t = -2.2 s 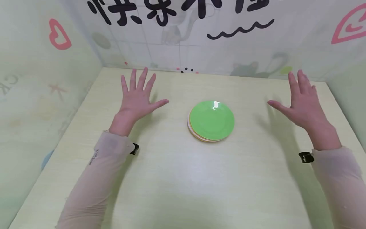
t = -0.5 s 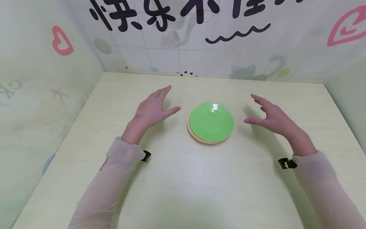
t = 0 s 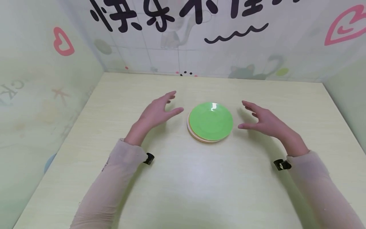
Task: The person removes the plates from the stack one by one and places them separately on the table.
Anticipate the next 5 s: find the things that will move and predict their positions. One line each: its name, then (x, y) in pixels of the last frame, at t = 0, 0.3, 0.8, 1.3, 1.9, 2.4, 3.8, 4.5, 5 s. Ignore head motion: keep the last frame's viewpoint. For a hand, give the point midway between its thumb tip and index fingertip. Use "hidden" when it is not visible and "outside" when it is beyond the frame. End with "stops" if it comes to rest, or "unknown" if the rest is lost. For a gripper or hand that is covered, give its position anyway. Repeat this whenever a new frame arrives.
green plate: (211, 121) (211, 121) (211, 121) (211, 121) (211, 121) (210, 121) (203, 119) (195, 104) (190, 94)
left hand: (174, 100) (179, 104) (186, 111) (188, 116) (188, 116) (186, 116) (180, 112) (170, 102) (165, 95)
right hand: (236, 114) (232, 118) (227, 121) (224, 122) (222, 122) stops

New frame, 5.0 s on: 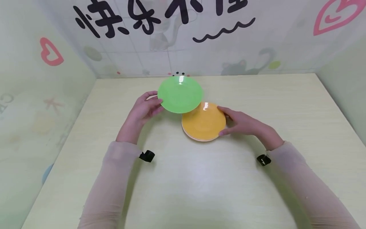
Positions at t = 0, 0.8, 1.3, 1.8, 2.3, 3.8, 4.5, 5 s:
green plate: (181, 94) (177, 89) (174, 90) (174, 91) (175, 91) (181, 89) stops
left hand: (156, 97) (154, 94) (153, 95) (154, 95) (156, 95) (158, 97) (161, 100) (164, 103)

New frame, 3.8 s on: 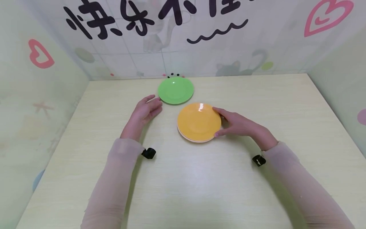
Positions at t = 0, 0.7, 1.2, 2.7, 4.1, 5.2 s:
orange plate: (199, 122) (199, 122) (199, 122) (199, 122) (196, 121) (191, 117)
left hand: (152, 99) (156, 102) (159, 104) (172, 110) (174, 114) (168, 109)

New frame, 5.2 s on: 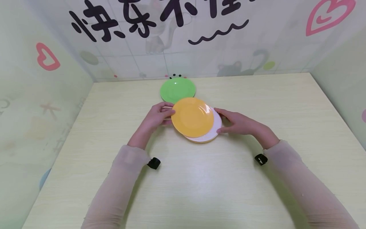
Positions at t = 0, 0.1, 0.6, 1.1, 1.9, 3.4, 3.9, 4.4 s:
orange plate: (193, 117) (192, 116) (188, 114) (185, 111) (175, 104) (150, 91) (145, 91) (140, 93)
left hand: (170, 109) (169, 109) (165, 107) (161, 105) (152, 101) (131, 98) (128, 99) (125, 102)

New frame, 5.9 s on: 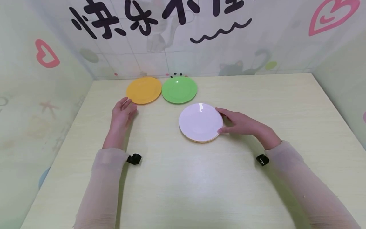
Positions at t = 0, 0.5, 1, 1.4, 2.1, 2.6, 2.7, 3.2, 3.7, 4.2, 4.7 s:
left hand: (126, 101) (133, 102) (140, 104) (146, 106) (156, 109) (166, 113) (167, 114) (174, 116) (177, 118) (176, 117) (173, 114)

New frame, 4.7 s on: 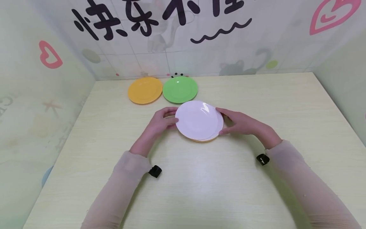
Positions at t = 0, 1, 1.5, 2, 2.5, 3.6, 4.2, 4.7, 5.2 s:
white plate: (197, 120) (182, 114) (173, 109) (163, 106) (139, 98) (105, 98) stops
left hand: (173, 114) (158, 110) (149, 106) (138, 104) (116, 102) (93, 109) (94, 107) (100, 101) (149, 109)

